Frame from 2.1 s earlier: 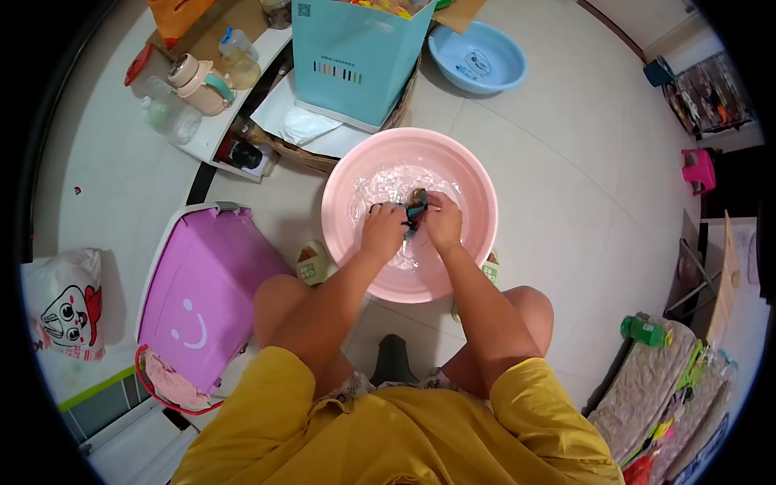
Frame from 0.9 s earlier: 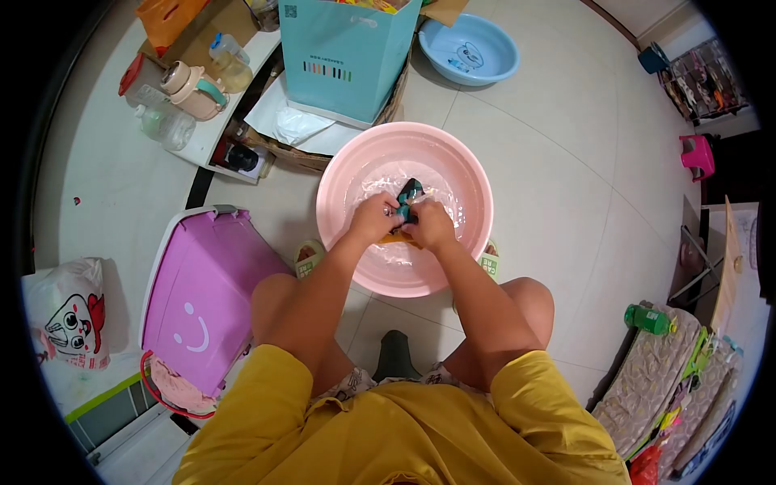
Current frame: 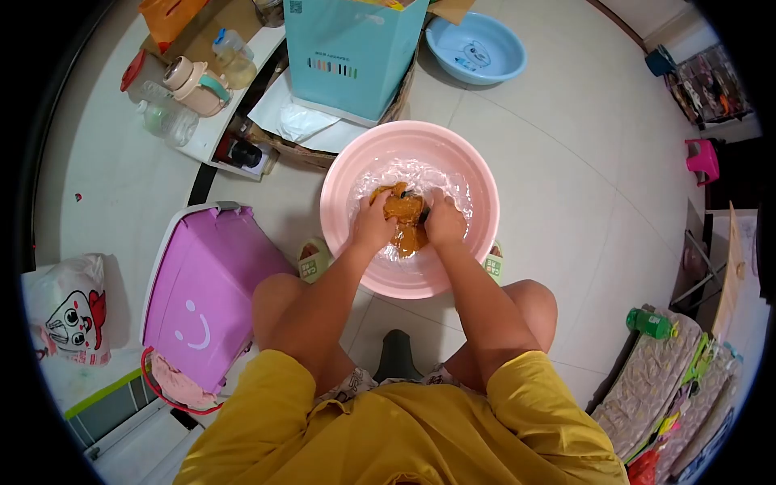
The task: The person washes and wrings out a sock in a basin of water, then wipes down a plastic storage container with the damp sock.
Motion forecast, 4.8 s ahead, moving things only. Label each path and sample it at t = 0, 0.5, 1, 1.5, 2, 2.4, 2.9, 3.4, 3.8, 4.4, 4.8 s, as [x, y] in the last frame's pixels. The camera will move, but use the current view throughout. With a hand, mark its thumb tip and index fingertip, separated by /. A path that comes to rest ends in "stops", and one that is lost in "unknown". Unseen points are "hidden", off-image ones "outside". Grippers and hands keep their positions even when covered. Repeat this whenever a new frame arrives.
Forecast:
teal, black and mustard patterned sock: [406, 216] [401, 224] [401, 203] [403, 204] [395, 199] [403, 200] [414, 210] [432, 188] [417, 200] [430, 189] [421, 186]
left hand: [396, 218]/[389, 188] [397, 191]/[410, 199] [405, 243]/[408, 225] [390, 187]/[385, 184] [383, 210]/[366, 175] [403, 191]/[389, 152] [397, 218]/[403, 204] [418, 193]/[421, 185] [413, 188]/[409, 188] [418, 186]/[413, 183] [417, 188]/[415, 185]
right hand: [426, 204]/[428, 189] [406, 195]/[413, 200] [431, 200]/[435, 197] [415, 207]/[416, 197] [419, 211]/[427, 200] [421, 200]/[421, 196] [432, 211]/[439, 200] [433, 168]/[426, 180] [413, 169]/[415, 179] [422, 171]/[418, 151] [415, 162]/[405, 154]

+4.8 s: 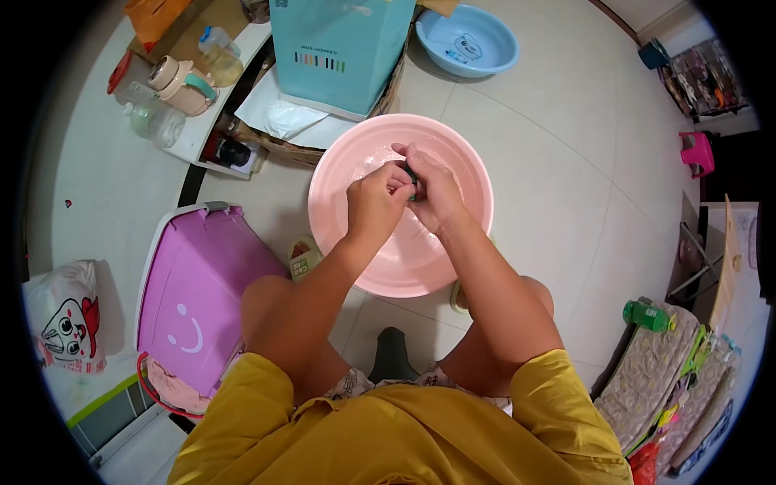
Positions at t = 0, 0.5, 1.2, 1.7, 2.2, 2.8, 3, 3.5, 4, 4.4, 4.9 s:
teal, black and mustard patterned sock: [411, 181] [419, 167] [417, 184] [419, 173] [424, 166] [450, 156] [438, 154] [435, 156] [433, 159] [430, 176] [395, 160]
left hand: [407, 183]/[405, 180] [430, 176]/[402, 142] [452, 202]/[394, 153] [438, 170]/[412, 146] [426, 185]/[419, 159] [401, 150]/[396, 153] [431, 163]/[413, 132] [468, 215]/[421, 138] unknown
right hand: [404, 155]/[395, 148] [399, 156]/[394, 159] [400, 163]/[400, 180] [422, 146]/[407, 166] [428, 132]/[409, 136] [432, 131]/[424, 127] [407, 137]/[403, 150] [419, 126]/[417, 167] [414, 133]/[413, 172] [433, 120]/[413, 145] [419, 146]/[415, 150]

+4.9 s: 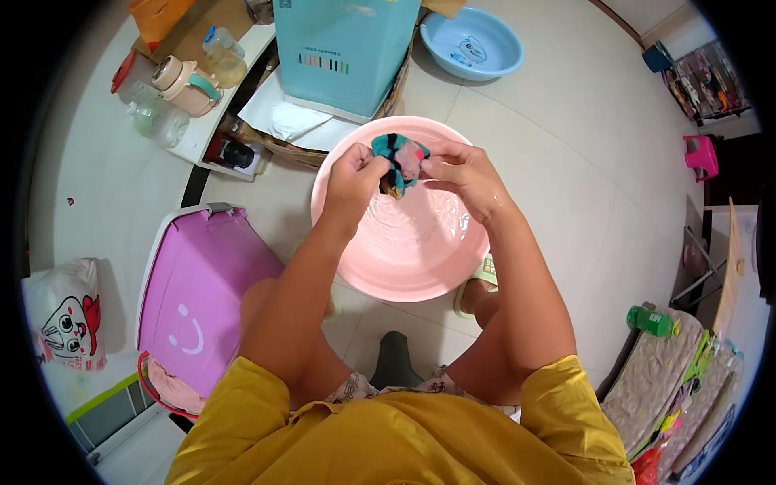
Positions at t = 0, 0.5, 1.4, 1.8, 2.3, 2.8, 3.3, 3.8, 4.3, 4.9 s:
teal, black and mustard patterned sock: [399, 162] [401, 170] [377, 156] [390, 172] [385, 177] [392, 167] [392, 159] [407, 176] [400, 169] [395, 173]
left hand: [388, 158]/[385, 163] [374, 142]/[367, 149] [370, 139]/[373, 137] [367, 136]/[366, 139] [369, 138]/[373, 147] [368, 135]/[374, 137] [378, 142]/[387, 127] [381, 164]/[390, 143] [367, 149]/[362, 141] [354, 142]/[351, 126]
right hand: [423, 148]/[420, 153] [430, 147]/[422, 146] [431, 179]/[428, 163] [403, 185]/[403, 174] [429, 168]/[433, 158] [407, 177]/[412, 169] [416, 180]/[414, 169] [444, 169]/[435, 156] [425, 177]/[430, 163] [440, 167]/[435, 167]

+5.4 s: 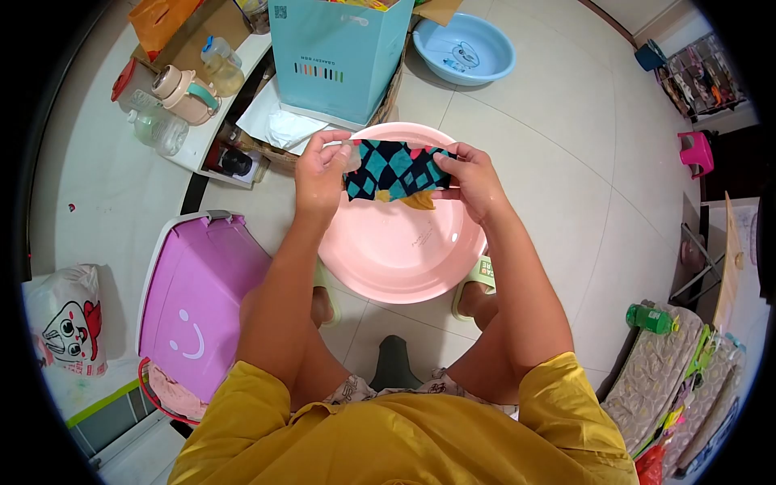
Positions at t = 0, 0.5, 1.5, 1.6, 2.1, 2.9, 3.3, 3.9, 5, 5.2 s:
teal, black and mustard patterned sock: [394, 172] [370, 164] [328, 248] [321, 282] [319, 389] [390, 360] [399, 322] [401, 311] [442, 301] [438, 303]
pink plastic basin: [400, 212] [400, 212] [400, 212] [400, 212] [400, 212] [400, 212] [385, 215] [390, 213] [427, 205] [424, 206]
left hand: [349, 142]/[348, 130] [366, 155]/[348, 126] [306, 269]/[297, 255] [308, 304]/[302, 291] [298, 402]/[291, 393] [306, 287]/[297, 271] [351, 254]/[357, 249] [357, 254]/[360, 250] [391, 246]/[395, 241] [387, 247]/[390, 242]
right hand: [435, 151]/[431, 153] [487, 116]/[411, 120] [328, 219]/[314, 214] [318, 254]/[304, 250] [313, 370]/[301, 350] [393, 325]/[382, 329] [392, 286]/[383, 293] [401, 276]/[396, 275] [447, 268]/[441, 270] [444, 270]/[437, 271]

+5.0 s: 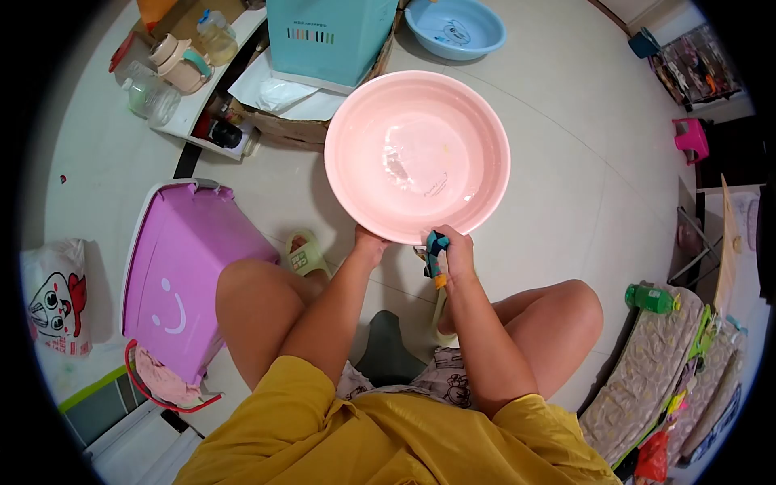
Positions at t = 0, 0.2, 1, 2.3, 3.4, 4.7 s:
teal, black and mustard patterned sock: [435, 257] [430, 259] [430, 255] [369, 295] [212, 355] [189, 224]
left hand: [381, 206]/[385, 203] [376, 207]/[380, 205] [332, 197]/[321, 183] [326, 253]/[329, 226] [194, 360]/[195, 345] [188, 268]/[187, 257]
right hand: [440, 221]/[433, 224] [436, 222]/[428, 225] [435, 220]/[427, 225] [379, 282]/[367, 270] [213, 350]/[200, 328] [184, 186]/[184, 197]

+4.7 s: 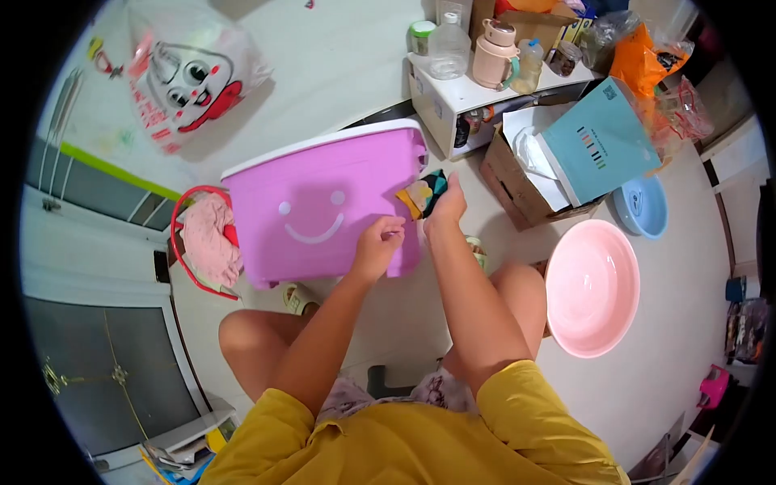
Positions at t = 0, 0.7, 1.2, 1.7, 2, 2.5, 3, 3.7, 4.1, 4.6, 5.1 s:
teal, black and mustard patterned sock: [423, 194] [418, 161] [408, 213] [345, 261] [242, 246] [217, 239] [199, 245] [305, 254] [352, 241] [380, 233] [390, 246]
purple storage container with white lid: [327, 204] [325, 222] [324, 254] [340, 270] [352, 246] [350, 234] [322, 228] [311, 212] [306, 192] [309, 186] [316, 192]
left hand: [401, 229]/[402, 217] [394, 130]/[399, 137] [362, 176]/[368, 186] [246, 207]/[252, 213] [186, 213]/[188, 215] [186, 221]/[186, 223] [186, 240]/[189, 237] [217, 233]/[197, 221] [230, 256]/[211, 240] [225, 258]/[221, 248] [236, 271]/[239, 263]
right hand: [449, 166]/[437, 171] [418, 142]/[411, 142] [413, 190]/[403, 188] [341, 209]/[326, 215] [235, 195]/[239, 205] [205, 196]/[212, 209] [187, 207]/[198, 214] [292, 220]/[304, 198] [329, 212]/[350, 184] [347, 201]/[377, 194] [367, 212]/[388, 213]

